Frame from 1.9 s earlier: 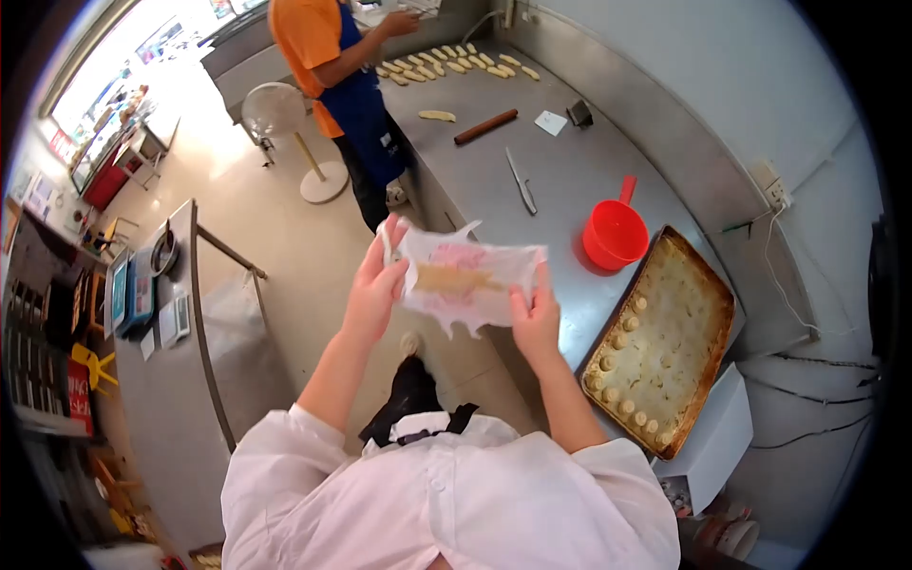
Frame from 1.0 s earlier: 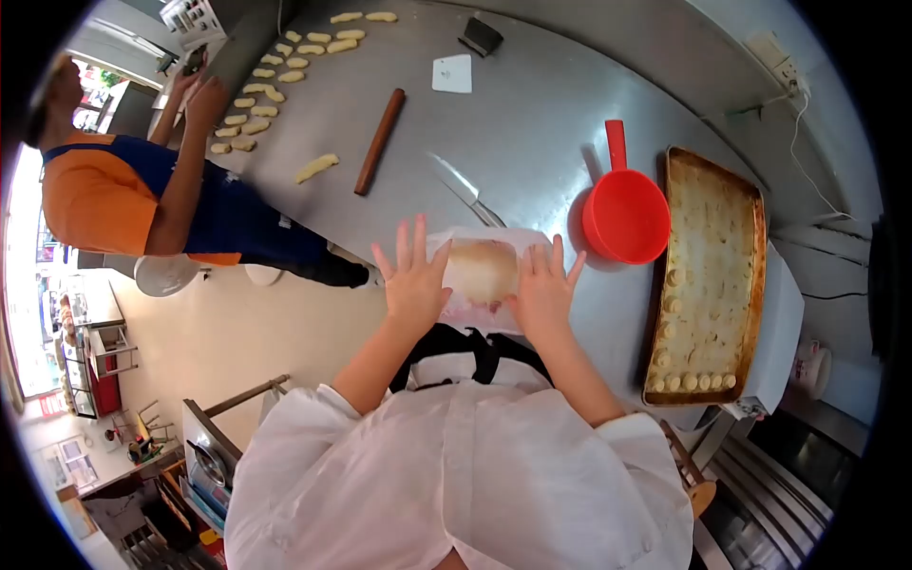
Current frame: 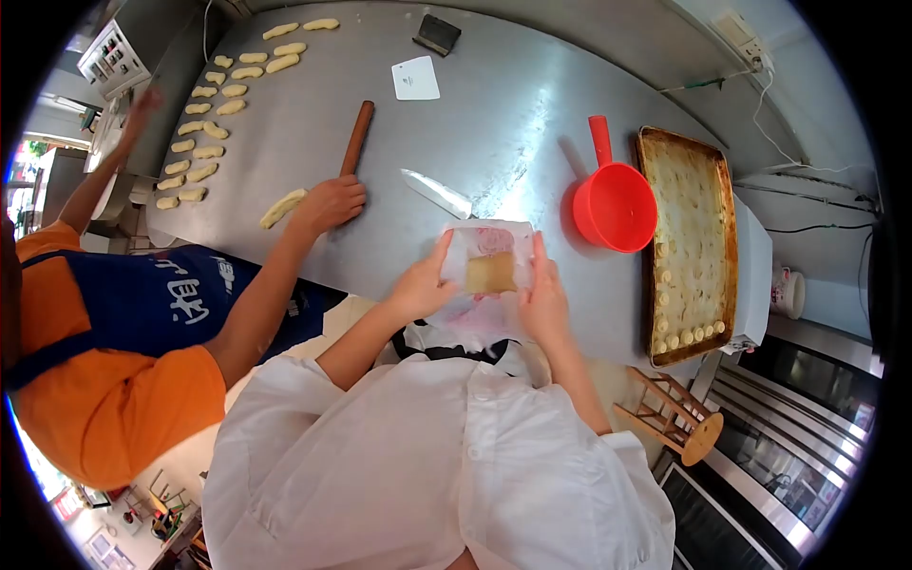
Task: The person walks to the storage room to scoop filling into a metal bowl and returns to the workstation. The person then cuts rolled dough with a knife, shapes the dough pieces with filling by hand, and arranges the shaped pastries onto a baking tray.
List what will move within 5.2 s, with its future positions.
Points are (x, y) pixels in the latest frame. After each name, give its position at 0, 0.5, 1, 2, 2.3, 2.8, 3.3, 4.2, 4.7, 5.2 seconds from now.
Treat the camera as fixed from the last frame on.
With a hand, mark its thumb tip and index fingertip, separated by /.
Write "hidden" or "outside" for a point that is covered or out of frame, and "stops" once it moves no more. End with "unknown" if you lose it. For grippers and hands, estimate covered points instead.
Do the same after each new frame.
white plastic bag of sesame seeds: (489, 271) (506, 264) (498, 117) (489, 111) (488, 113) (489, 106) (493, 109) stops
left hand: (450, 285)/(445, 230) (482, 281)/(479, 225) (461, 121)/(463, 82) (462, 158)/(467, 140) (455, 249)/(461, 230) (453, 220)/(456, 194) (466, 135)/(451, 117) (461, 153)/(450, 121) (466, 143)/(446, 132) (475, 125)/(467, 121)
right hand: (526, 291)/(540, 240) (547, 273)/(552, 244) (550, 134)/(552, 110) (484, 129)/(487, 109) (480, 135)/(481, 121) (483, 129)/(481, 116) (493, 125)/(491, 110) (485, 121)/(480, 107) (518, 131)/(519, 110) (523, 132)/(531, 105)

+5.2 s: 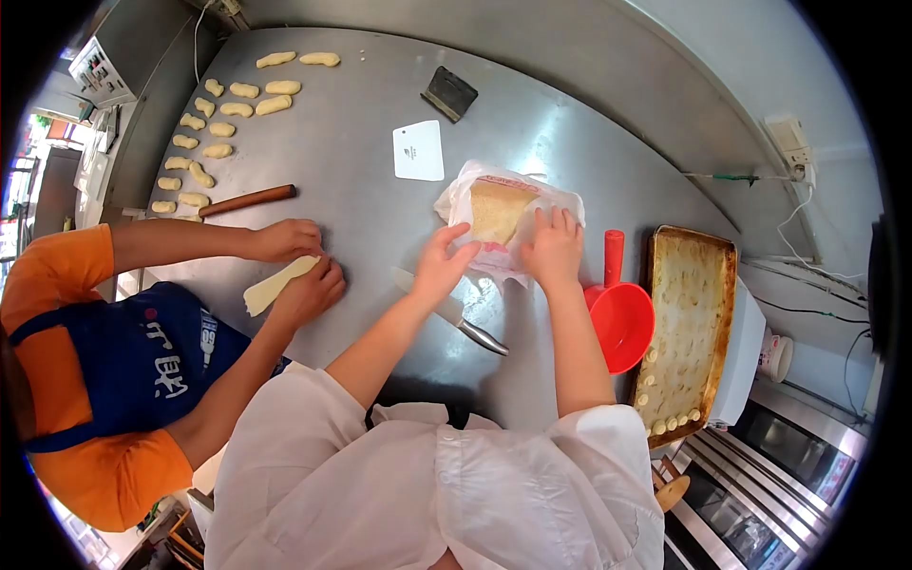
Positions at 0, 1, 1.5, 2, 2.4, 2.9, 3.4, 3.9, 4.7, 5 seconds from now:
rolled dough piece: hidden (270, 255) (270, 255) (270, 255) (270, 255) (270, 255) (270, 255) (270, 255) (337, 193) (334, 220)
left hand: (477, 245)/(469, 228) (476, 243)/(457, 208) (469, 247)/(467, 232) (407, 319)/(410, 301) (397, 319)/(400, 303) (407, 357)/(413, 343) (407, 356)/(412, 341) (409, 376)/(415, 364) (376, 179)/(356, 159) (382, 189)/(375, 173)
right hand: (530, 242)/(544, 210) (538, 218)/(542, 195) (513, 231)/(517, 221) (496, 250)/(493, 213) (492, 252)/(483, 218) (472, 229)/(464, 207) (486, 231)/(486, 203) (512, 226)/(509, 217) (478, 362)/(482, 339) (477, 359)/(482, 336)

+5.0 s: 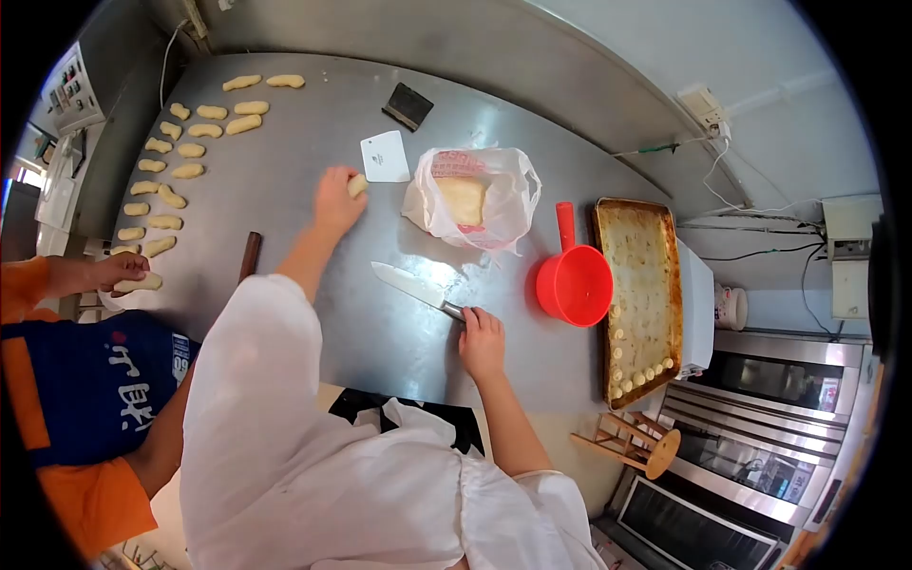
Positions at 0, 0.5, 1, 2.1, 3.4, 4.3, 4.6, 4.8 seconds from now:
steel kitchen knife: (429, 295) (474, 311) (463, 333) (435, 326) (476, 302) stops
rolled dough piece: (356, 185) (437, 342) (460, 382) (426, 373) (478, 398) (623, 306) (640, 333) (628, 343)
cut half of dough roll: hidden hidden hidden hidden (452, 341) (562, 321) (569, 333) (578, 331)
left hand: (360, 188)/(354, 174) (409, 295)/(400, 286) (425, 333)/(412, 311) (424, 330)/(414, 316) (438, 358)/(433, 339) (526, 308)/(536, 310) (535, 328)/(538, 324) (527, 338)/(524, 332)
right hand: (466, 333)/(467, 309) (500, 352)/(508, 343) (490, 375)/(492, 359) (461, 362)/(467, 354) (457, 350)/(455, 334) (563, 329)/(567, 313) (567, 339)/(575, 324) (577, 337)/(584, 321)

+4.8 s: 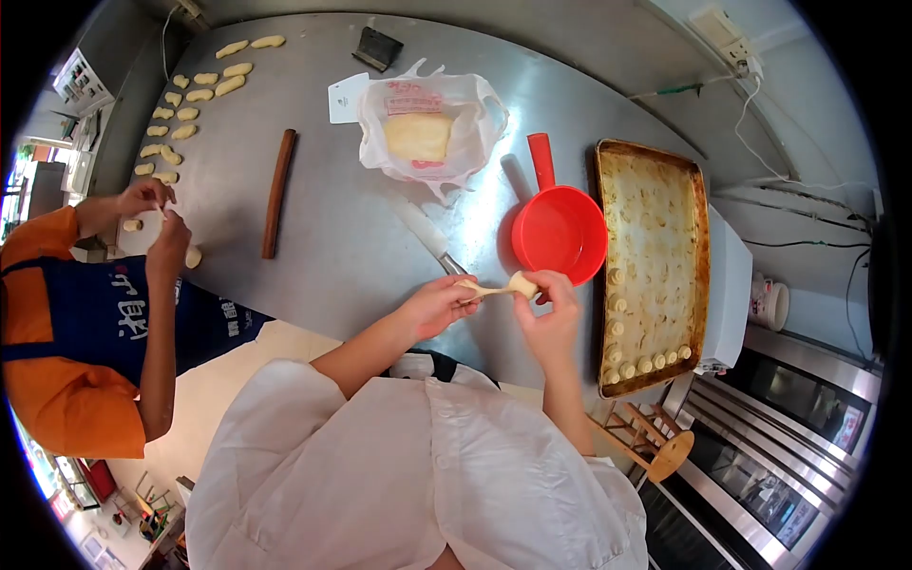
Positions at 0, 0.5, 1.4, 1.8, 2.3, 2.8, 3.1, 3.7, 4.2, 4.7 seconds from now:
rolled dough piece: (467, 288) (433, 288) (455, 300) (448, 302) (432, 298) (414, 127) (406, 126) (392, 125) (403, 209) (337, 242)
cut half of dough roll: (523, 285) (563, 228) (564, 259) (455, 323) (441, 298) (460, 136) (455, 130) (447, 120) (475, 232) (417, 118)
left hand: (473, 289)/(476, 282) (427, 279)/(438, 275) (443, 294)/(459, 282) (438, 299)/(458, 284) (423, 291)/(444, 282) (418, 140)/(424, 114) (400, 140)/(400, 137) (389, 132)/(396, 123) (388, 205)/(420, 192) (335, 246)/(351, 228)
right hand: (524, 293)/(531, 272) (564, 231)/(568, 216) (569, 257)/(573, 244) (463, 317)/(464, 298) (450, 299)/(455, 282) (465, 148)/(471, 130) (434, 121)/(432, 110) (464, 125)/(462, 120) (508, 233)/(486, 217) (425, 126)/(425, 109)

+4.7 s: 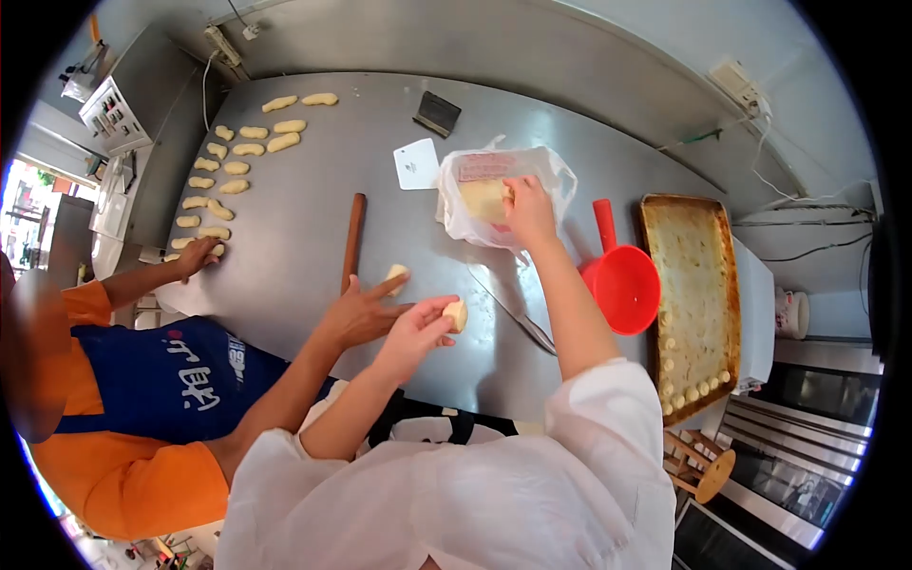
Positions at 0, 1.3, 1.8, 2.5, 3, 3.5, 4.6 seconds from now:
rolled dough piece: (455, 315) (507, 260) (605, 351) (674, 273) (667, 272) stops
cut half of dough roll: (506, 192) (555, 267) (668, 365) (661, 296) stops
left hand: (448, 318)/(456, 299) (493, 254)/(507, 248) (610, 352)/(612, 343) (679, 276)/(680, 271) (667, 277)/(669, 272) (690, 316)/(706, 301) (523, 413)/(532, 389)
right hand: (508, 199)/(507, 182) (572, 270)/(561, 261) (682, 371)/(678, 364) (672, 302)/(675, 290) (680, 306)/(690, 292) (690, 333)/(698, 320) (683, 388)/(687, 368)

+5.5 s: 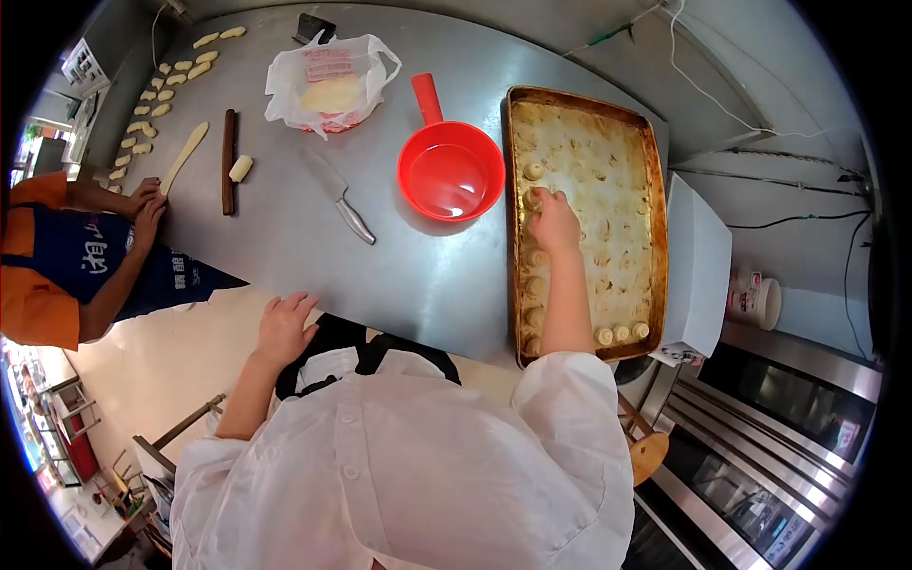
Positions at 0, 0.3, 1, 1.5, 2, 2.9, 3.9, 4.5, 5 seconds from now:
steel kitchen knife: (339, 199) (339, 199) (324, 191) (336, 192) (348, 223) (315, 222) (366, 206) (369, 215) (369, 215)
rolled dough piece: (241, 168) (241, 168) (241, 168) (251, 163) (319, 209) (310, 210) (304, 213) (299, 224) (346, 210)
cut half of dough roll: hidden hidden hidden hidden hidden hidden (305, 209) (307, 219) (438, 162)
left hand: (313, 327)/(315, 299) (307, 316)/(309, 288) (236, 224)/(225, 204) (246, 173)/(241, 158) (314, 222)/(318, 192) (302, 220)/(298, 201) (298, 227)/(292, 202) (296, 233)/(297, 211) (334, 211)/(352, 199)
right hand: (541, 215)/(536, 192) (537, 205)/(536, 186) (321, 248)/(320, 225) (340, 228)/(339, 200) (340, 268)/(353, 254) (313, 260)/(321, 250) (369, 250)/(381, 221) (305, 229)/(312, 213) (438, 164)/(445, 150)

